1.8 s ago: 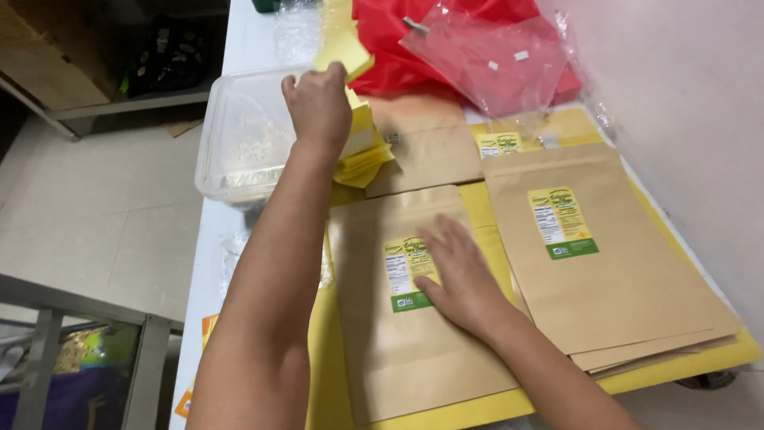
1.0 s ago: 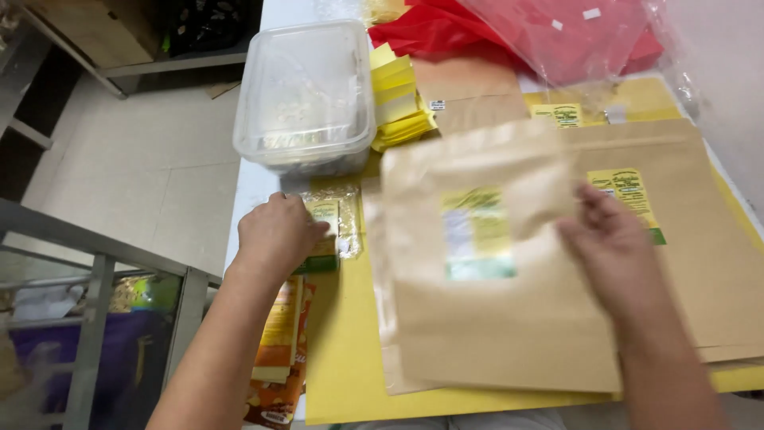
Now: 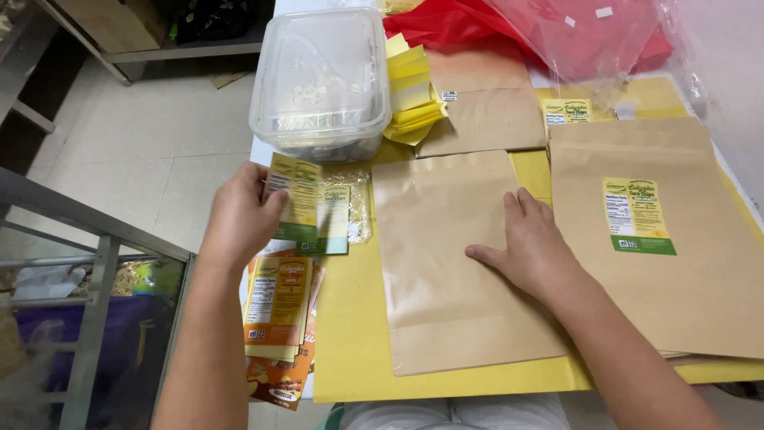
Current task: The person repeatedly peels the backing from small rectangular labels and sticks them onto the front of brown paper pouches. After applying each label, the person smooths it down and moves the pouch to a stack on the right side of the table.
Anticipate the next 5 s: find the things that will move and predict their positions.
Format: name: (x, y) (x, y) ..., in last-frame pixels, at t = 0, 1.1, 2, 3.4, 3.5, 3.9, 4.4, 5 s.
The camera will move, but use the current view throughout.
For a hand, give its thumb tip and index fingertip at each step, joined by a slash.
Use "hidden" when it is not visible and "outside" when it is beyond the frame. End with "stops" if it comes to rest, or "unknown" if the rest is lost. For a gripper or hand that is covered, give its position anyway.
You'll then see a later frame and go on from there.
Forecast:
stack of blank brown pouches: (463, 260) (466, 252) (439, 253) hidden hidden hidden hidden hidden
yellow and green label: (292, 198) (384, 243) (371, 244) (472, 236) (480, 231) (484, 248) stops
left hand: (286, 200)/(275, 188) (379, 240)/(386, 230) (369, 236)/(377, 227) (458, 229)/(456, 221) (465, 220)/(469, 215) (450, 215)/(452, 216) (448, 227)/(452, 229) (452, 227)/(453, 227)
right hand: (468, 252)/(510, 196) (536, 234)/(545, 191) (490, 206)/(476, 145) (451, 206)/(458, 190) (458, 201)/(463, 190) (455, 220)/(461, 209) (455, 232)/(458, 223) (458, 231)/(462, 222)

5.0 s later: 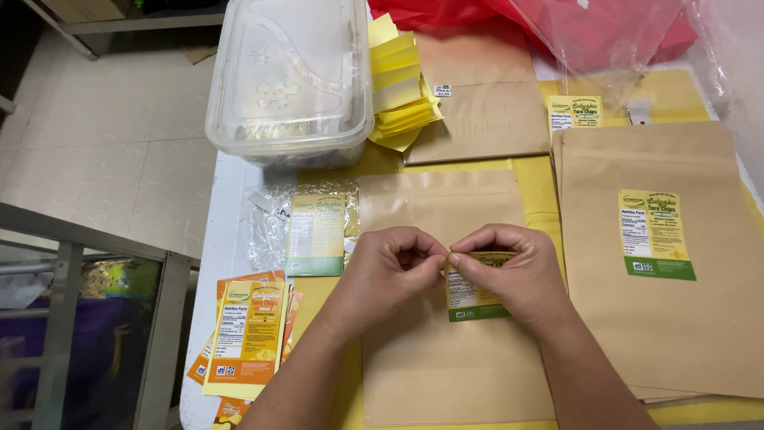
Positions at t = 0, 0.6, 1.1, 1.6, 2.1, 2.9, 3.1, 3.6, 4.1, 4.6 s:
yellow and green label: (479, 282) (477, 281) (481, 284) (482, 289) (480, 297) (461, 248) (458, 228) (458, 223) (459, 211) (462, 217)
yellow backing paper: hidden hidden hidden hidden hidden hidden hidden (445, 210) (422, 201) (450, 206)
left hand: (444, 262)/(445, 260) (442, 256)/(442, 256) (442, 260)/(445, 263) (440, 269)/(445, 272) (435, 271)/(441, 272) (423, 245)/(430, 247) (445, 257)/(451, 257) (424, 240)/(430, 248) (425, 225)/(410, 213) (436, 236)/(442, 226)
right hand: (450, 263)/(455, 251) (451, 257)/(455, 250) (455, 263)/(455, 254) (452, 274)/(453, 262) (448, 274)/(447, 262) (450, 234)/(495, 199) (448, 254)/(467, 218) (457, 236)/(456, 226) (462, 230)/(448, 217) (473, 284)/(468, 182)

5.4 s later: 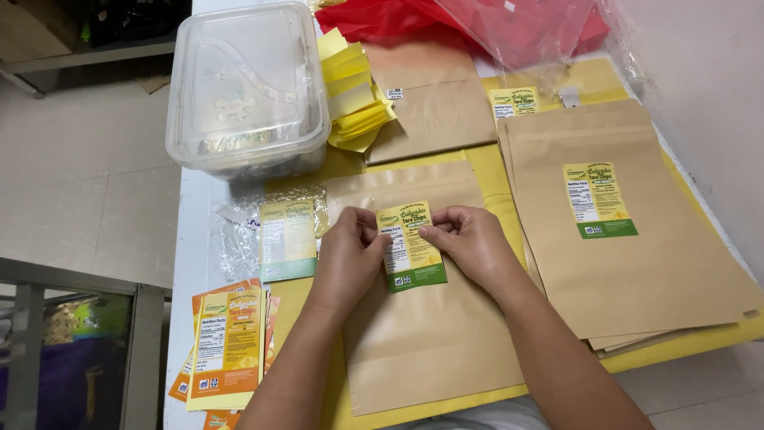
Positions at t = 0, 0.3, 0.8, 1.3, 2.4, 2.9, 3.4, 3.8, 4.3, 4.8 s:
brown paper pouch: (424, 284) (424, 284) (424, 284) (424, 284) (424, 284) (424, 284) (424, 284) (428, 283) (420, 279) (449, 254)
yellow and green label: (411, 246) (412, 248) (411, 251) (411, 251) (405, 226) (405, 254) (405, 254) (413, 253) (403, 252) (435, 233)
yellow backing paper: hidden hidden hidden hidden (419, 246) (438, 228) (359, 49) (348, 47) stops
left hand: (387, 239)/(376, 227) (387, 239)/(373, 229) (388, 241)/(381, 240) (389, 244)/(398, 225) (389, 257)/(389, 262) (382, 213)/(396, 210) (323, 65)/(339, 69) (340, 173)/(350, 174) (332, 281)/(327, 250) (304, 268)/(311, 239)
right hand: (416, 235)/(422, 230) (424, 238)/(439, 219) (426, 242)/(428, 234) (427, 240)/(410, 227) (401, 205)/(387, 211) (388, 269)/(372, 218) (446, 262)/(477, 212) (463, 261)/(493, 202) (472, 258)/(498, 202) (526, 214)/(535, 210)

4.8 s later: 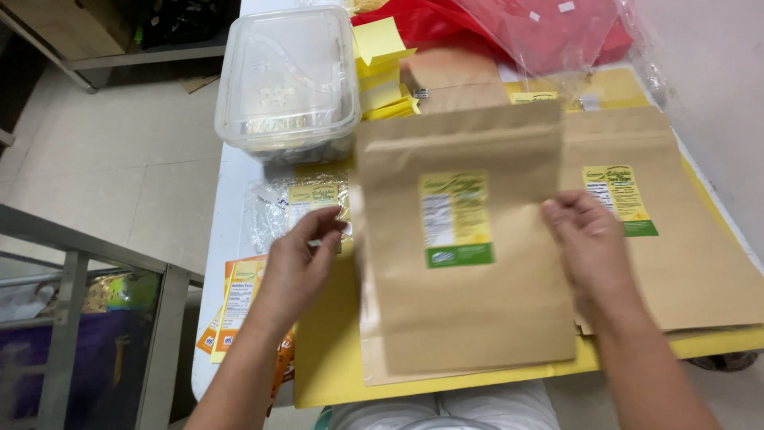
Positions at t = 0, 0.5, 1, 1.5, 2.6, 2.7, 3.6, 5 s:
brown paper pouch: (468, 241) (487, 224) (483, 227) (484, 228) (439, 302) stops
yellow and green label: (456, 219) (476, 200) (485, 207) (484, 209) (429, 271) stops
left hand: (334, 236)/(341, 212) (414, 207)/(400, 173) (412, 220)/(398, 176) (412, 222)/(395, 178) (411, 263)/(438, 250) (413, 263)/(443, 247) (406, 243)/(436, 244) (407, 256)/(445, 242)
right hand: (546, 205)/(555, 202) (576, 185)/(581, 186) (522, 185)/(588, 128) (531, 171)/(591, 121) (452, 278)/(447, 266) (453, 278)/(448, 265) (453, 276)/(448, 257) (452, 276)/(448, 257)

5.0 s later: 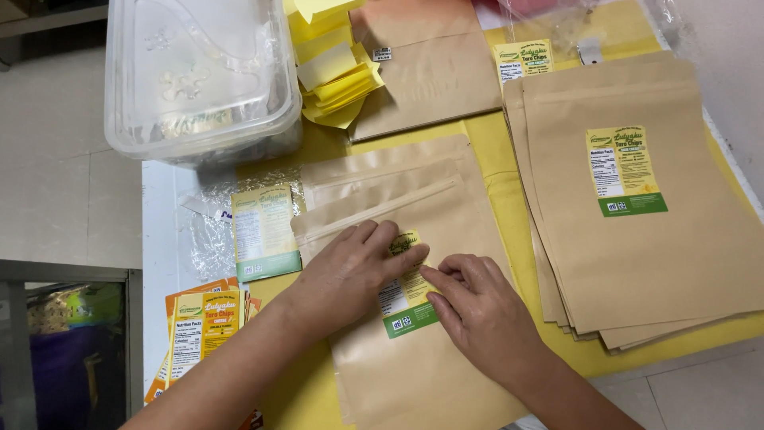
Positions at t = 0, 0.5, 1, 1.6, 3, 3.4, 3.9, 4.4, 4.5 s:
brown paper pouch: (420, 305) (420, 305) (422, 306) (420, 315) (650, 207) stops
yellow and green label: (403, 287) (403, 287) (402, 284) (400, 303) (641, 191) stops
yellow and green label: (266, 232) (266, 232) (266, 232) (266, 232) (266, 233) (330, 245) (432, 263) (432, 276) (433, 275)
left hand: (377, 272)/(420, 252) (374, 278)/(403, 240) (354, 322)/(325, 252) (348, 315)/(301, 252) (249, 232)/(226, 214) (297, 236)/(298, 231) (390, 238)/(392, 233) (386, 246)/(392, 248) (386, 250)/(394, 247)
right hand: (432, 293)/(425, 272) (436, 297)/(432, 271) (452, 265)/(478, 195) (482, 246)/(466, 204) (581, 167)/(611, 110) (376, 256)/(394, 172) (396, 234)/(399, 216) (398, 245)/(400, 240) (395, 252)/(400, 236)

